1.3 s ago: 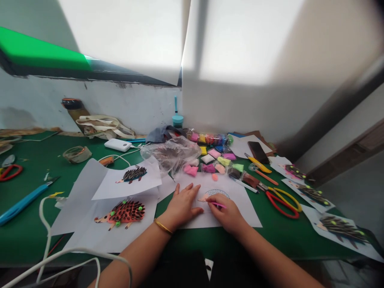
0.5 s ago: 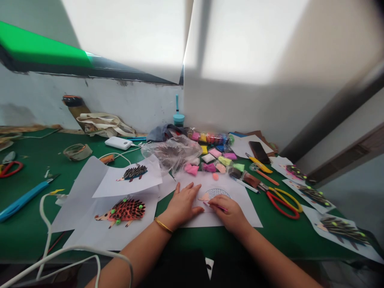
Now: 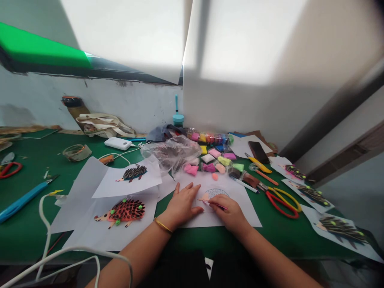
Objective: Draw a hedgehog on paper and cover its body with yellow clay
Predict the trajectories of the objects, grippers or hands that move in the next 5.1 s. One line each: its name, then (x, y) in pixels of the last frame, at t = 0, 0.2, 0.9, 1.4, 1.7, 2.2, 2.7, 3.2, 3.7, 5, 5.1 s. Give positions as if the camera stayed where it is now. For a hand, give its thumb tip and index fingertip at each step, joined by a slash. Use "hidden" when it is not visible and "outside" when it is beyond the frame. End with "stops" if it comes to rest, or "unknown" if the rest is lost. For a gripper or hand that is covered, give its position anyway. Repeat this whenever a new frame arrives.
pink sculpting tool: (216, 206) (227, 202) (240, 192) stops
peach clay lump: (215, 176) (215, 176) (215, 176) (215, 176) (230, 173) hidden hidden hidden (223, 182) stops
right hand: (211, 204)/(207, 204) (219, 199)/(215, 197) (240, 190)/(233, 183) (217, 176)/(216, 174) (232, 175)/(228, 172) (219, 176)/(211, 173) (206, 166)/(204, 165) (207, 170)/(207, 171) (214, 198)/(214, 200) (211, 201)/(208, 201) (211, 201)/(208, 201)

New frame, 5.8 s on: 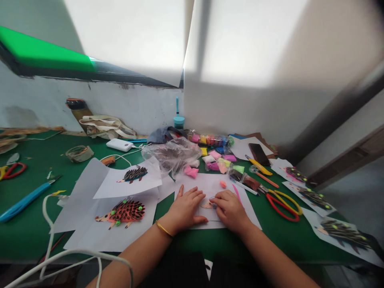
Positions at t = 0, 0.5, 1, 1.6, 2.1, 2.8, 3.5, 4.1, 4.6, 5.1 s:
pink sculpting tool: (236, 193) (236, 193) (236, 193) (236, 193) (236, 193) (236, 193) (242, 198) (239, 193) hidden hidden
right hand: (219, 205)/(209, 202) (218, 207)/(209, 205) (217, 207)/(208, 205) (218, 206)/(209, 203) (219, 205)/(210, 201) (220, 205)/(210, 202) (242, 201)/(236, 188) (241, 200)/(234, 191) (223, 185)/(222, 180) (221, 183)/(219, 178)

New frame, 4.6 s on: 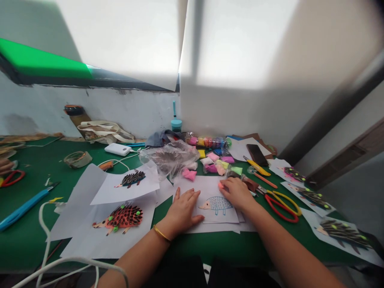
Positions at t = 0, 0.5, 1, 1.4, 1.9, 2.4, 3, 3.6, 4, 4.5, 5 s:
bag of pink clay: (189, 174) (189, 174) (189, 174) (193, 175) (194, 174) (197, 181) stops
bag of brown clay: (250, 184) (250, 184) (250, 184) (250, 184) (250, 184) (250, 184) (250, 184) (239, 179) (214, 189) (212, 190) (210, 191)
left hand: (202, 218)/(201, 193) (204, 218)/(202, 196) (201, 205)/(203, 197) (194, 182)/(192, 172) (190, 175)/(190, 170) (192, 184)/(192, 177) (193, 186)/(192, 177) (201, 185)/(202, 182) (205, 191)/(207, 186) (206, 190)/(208, 188) (205, 187)/(205, 190)
right hand: (222, 187)/(220, 183) (220, 185)/(218, 180) (219, 183)/(217, 182) (220, 184)/(217, 182) (220, 184)/(217, 181) (229, 178)/(225, 172) unknown

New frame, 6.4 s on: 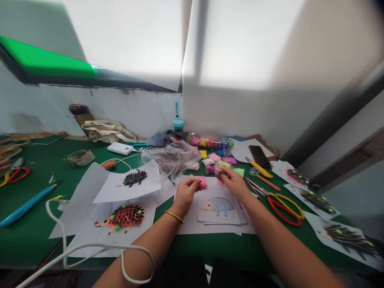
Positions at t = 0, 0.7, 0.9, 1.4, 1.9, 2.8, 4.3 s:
pink sculpting tool: (240, 204) (233, 190) (237, 194) stops
bag of brown clay: (221, 173) (218, 181) stops
left hand: (201, 179)/(202, 183) (199, 179)/(198, 188) (205, 182)/(204, 184) (206, 192)/(204, 195) (202, 195)/(204, 194) (200, 195)/(204, 194) (199, 204)/(202, 204)
right hand: (221, 175)/(217, 170) (227, 185)/(222, 177) (233, 192)/(228, 184) (232, 194)/(227, 186) stops

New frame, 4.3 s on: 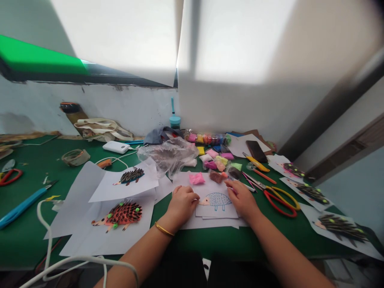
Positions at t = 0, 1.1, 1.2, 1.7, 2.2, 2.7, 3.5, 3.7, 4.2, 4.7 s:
left hand: (196, 200)/(200, 200) (195, 199)/(198, 201) (193, 198)/(198, 200) (192, 203)/(200, 204) (192, 202)/(201, 201) (191, 201)/(199, 201) (195, 202)/(201, 192) (202, 214)/(204, 188) stops
right hand: (229, 189)/(224, 183) (229, 189)/(223, 184) (228, 189)/(223, 184) (227, 189)/(222, 186) (227, 190)/(222, 186) (227, 190)/(222, 186) (232, 189)/(224, 184) (237, 187)/(230, 180) (236, 193)/(230, 187) (236, 196)/(227, 188)

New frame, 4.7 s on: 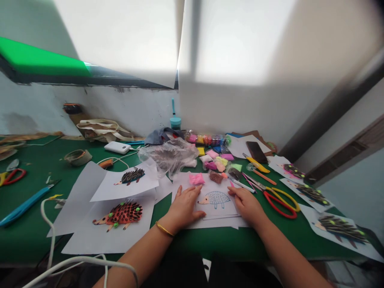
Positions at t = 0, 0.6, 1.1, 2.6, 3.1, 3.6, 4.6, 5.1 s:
pink sculpting tool: (233, 188) (233, 187) (237, 191) (229, 181) (231, 182) stops
left hand: (203, 215)/(203, 186) (203, 214)/(204, 187) (203, 209)/(203, 186) (189, 181)/(188, 175) (189, 178)/(192, 170) (193, 178)/(195, 169) (199, 174)/(200, 174) (196, 172)/(195, 178)
right hand: (236, 197)/(227, 188) (236, 196)/(227, 189) (235, 188)/(230, 183) (225, 178)/(224, 175) (210, 184)/(208, 176) (199, 181)/(199, 174) (204, 183)/(202, 175) (203, 185)/(200, 176)

